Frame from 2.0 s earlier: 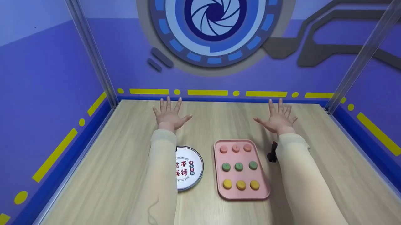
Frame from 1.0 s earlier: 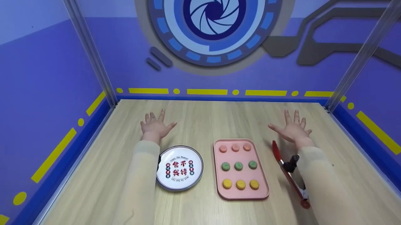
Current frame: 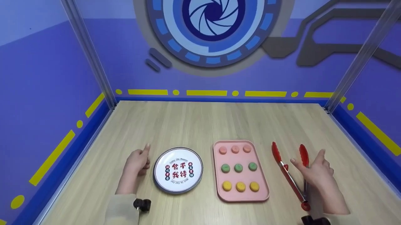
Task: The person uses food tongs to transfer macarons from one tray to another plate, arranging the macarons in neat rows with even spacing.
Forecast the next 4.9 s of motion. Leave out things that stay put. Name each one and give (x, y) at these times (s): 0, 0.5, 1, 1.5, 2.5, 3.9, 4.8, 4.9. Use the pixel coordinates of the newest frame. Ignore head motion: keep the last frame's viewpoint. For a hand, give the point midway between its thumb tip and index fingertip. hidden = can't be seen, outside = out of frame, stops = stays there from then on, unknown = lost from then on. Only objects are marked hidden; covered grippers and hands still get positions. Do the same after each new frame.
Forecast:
red-tipped metal tongs: (296, 178) (296, 178) (296, 176) (296, 175) (292, 167) (258, 157) (250, 155) (250, 155)
left hand: (151, 153) (157, 161) (159, 165) stops
right hand: (309, 156) (303, 168) (301, 172) (298, 176) (294, 169) (260, 165) (252, 162) (252, 162)

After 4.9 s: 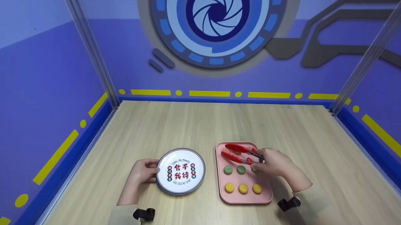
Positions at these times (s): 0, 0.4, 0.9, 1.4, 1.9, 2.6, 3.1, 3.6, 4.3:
red-tipped metal tongs: (253, 158) (253, 158) (251, 156) (239, 156) (223, 157) (202, 160) stops
pink macaron: (225, 151) (226, 151) (222, 149) (210, 150) (193, 153) (173, 159) (171, 161) stops
right hand: (255, 164) (255, 165) (252, 161) (240, 162) (224, 164) (203, 163) stops

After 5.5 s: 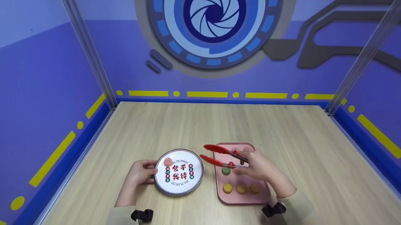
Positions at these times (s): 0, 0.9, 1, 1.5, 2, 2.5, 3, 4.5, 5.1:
red-tipped metal tongs: (235, 159) (259, 157) (260, 157) (262, 158) (262, 158) (262, 158) (262, 158) (252, 156) (239, 156)
pink macaron: (235, 150) (235, 150) (235, 150) (235, 150) (235, 150) (235, 150) (235, 150) (222, 149) (210, 152)
right hand: (236, 166) (261, 164) (262, 165) (264, 166) (263, 166) (263, 166) (263, 166) (253, 163) (240, 165)

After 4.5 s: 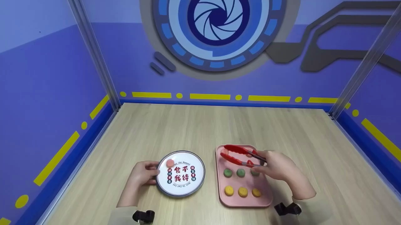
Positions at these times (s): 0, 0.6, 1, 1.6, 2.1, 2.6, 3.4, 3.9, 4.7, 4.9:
red-tipped metal tongs: (254, 159) (241, 159) (230, 159) (217, 160) (209, 161) (206, 161) (208, 161) (214, 161) (238, 161) (245, 161)
pink macaron: (224, 151) (212, 154) (201, 155) (188, 159) (181, 161) stops
right hand: (255, 166) (242, 167) (230, 166) (220, 167) (211, 165) (207, 164) (209, 166) (216, 168) (238, 169) (245, 168)

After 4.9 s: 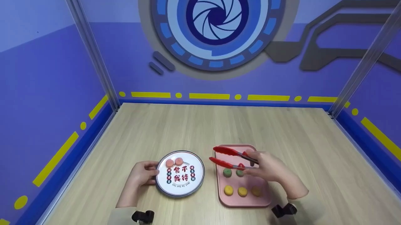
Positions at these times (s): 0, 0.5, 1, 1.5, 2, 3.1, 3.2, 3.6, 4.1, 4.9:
red-tipped metal tongs: (245, 161) (265, 161) (278, 161) (280, 161) (278, 160) (277, 161) (277, 161) (276, 160) (270, 159) (255, 158)
pink macaron: (249, 151) (249, 151) (249, 151) (249, 151) (249, 151) (248, 153) (248, 153) (247, 153) (240, 152) (224, 153)
right hand: (245, 168) (264, 167) (277, 166) (278, 167) (277, 166) (275, 168) (275, 168) (274, 167) (269, 167) (256, 165)

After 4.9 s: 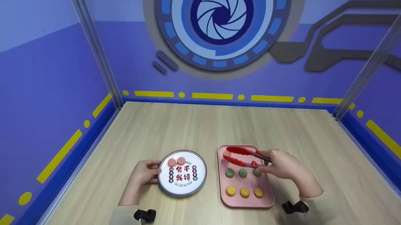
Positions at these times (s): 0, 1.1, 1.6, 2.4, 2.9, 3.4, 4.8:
red-tipped metal tongs: (258, 159) (236, 158) (224, 159) (218, 160) (218, 160) (219, 160) (251, 169)
pink macaron: (227, 154) (206, 155) (195, 158) (190, 160) stops
right hand: (258, 166) (236, 164) (226, 167) (221, 167) (220, 167) (223, 168) (251, 173)

